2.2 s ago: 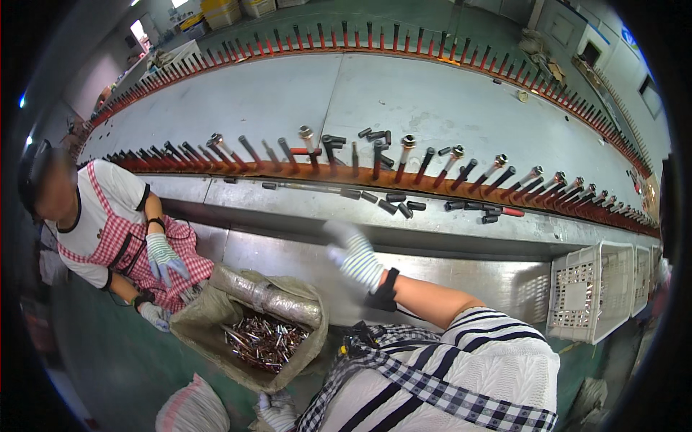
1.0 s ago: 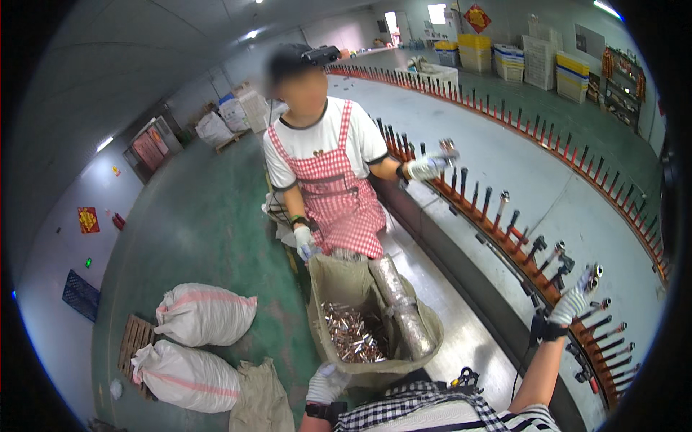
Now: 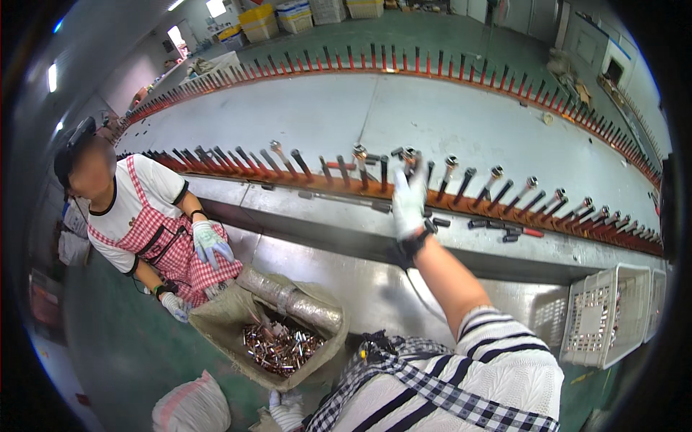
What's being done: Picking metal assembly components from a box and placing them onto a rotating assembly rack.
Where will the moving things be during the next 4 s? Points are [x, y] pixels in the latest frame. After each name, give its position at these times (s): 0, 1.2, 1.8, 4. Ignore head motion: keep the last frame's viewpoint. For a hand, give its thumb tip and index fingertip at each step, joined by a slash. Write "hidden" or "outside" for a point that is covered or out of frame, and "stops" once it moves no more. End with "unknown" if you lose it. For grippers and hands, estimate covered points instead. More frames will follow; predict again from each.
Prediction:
bunch of shiny metal tubes: [411, 159] [300, 208] hidden hidden
right hand: [395, 174]/[407, 159] [298, 209]/[297, 191] [286, 244]/[284, 241] [309, 151]/[305, 142]

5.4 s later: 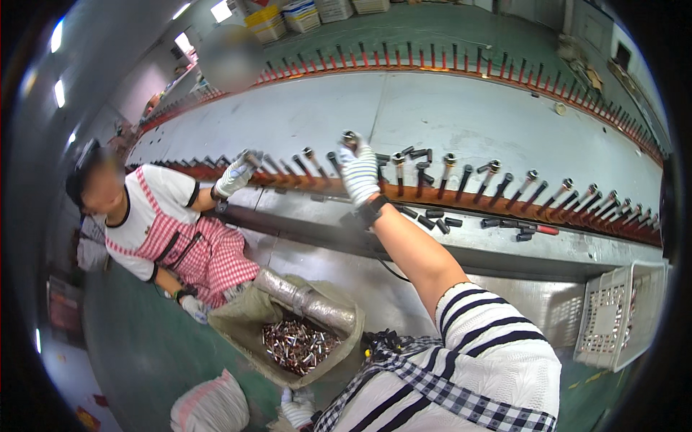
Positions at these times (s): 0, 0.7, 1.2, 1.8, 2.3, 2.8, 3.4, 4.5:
bunch of shiny metal tubes: [350, 141] [362, 159] [391, 182] [331, 135] [370, 143] [400, 150] hidden hidden
right hand: [342, 148]/[345, 137] [355, 163]/[359, 147] [371, 168]/[392, 157] [321, 150]/[324, 130] [356, 156]/[361, 138] [374, 161]/[381, 144] [346, 342]/[331, 329] [379, 144]/[387, 120]

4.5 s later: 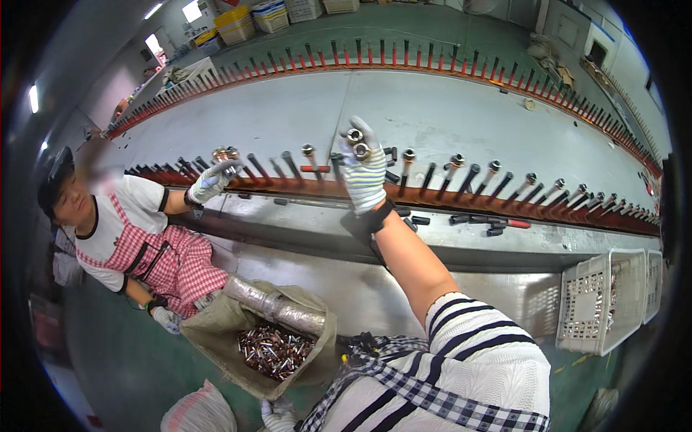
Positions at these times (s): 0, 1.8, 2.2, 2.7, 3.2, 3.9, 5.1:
bunch of shiny metal tubes: hidden hidden hidden [427, 168] [442, 194] [477, 178] hidden
right hand: [345, 144]/[354, 119] [285, 336]/[263, 338] [350, 212]/[371, 186] [415, 167]/[444, 155] [429, 177]/[441, 165] [466, 187]/[470, 171] [349, 318]/[339, 299]

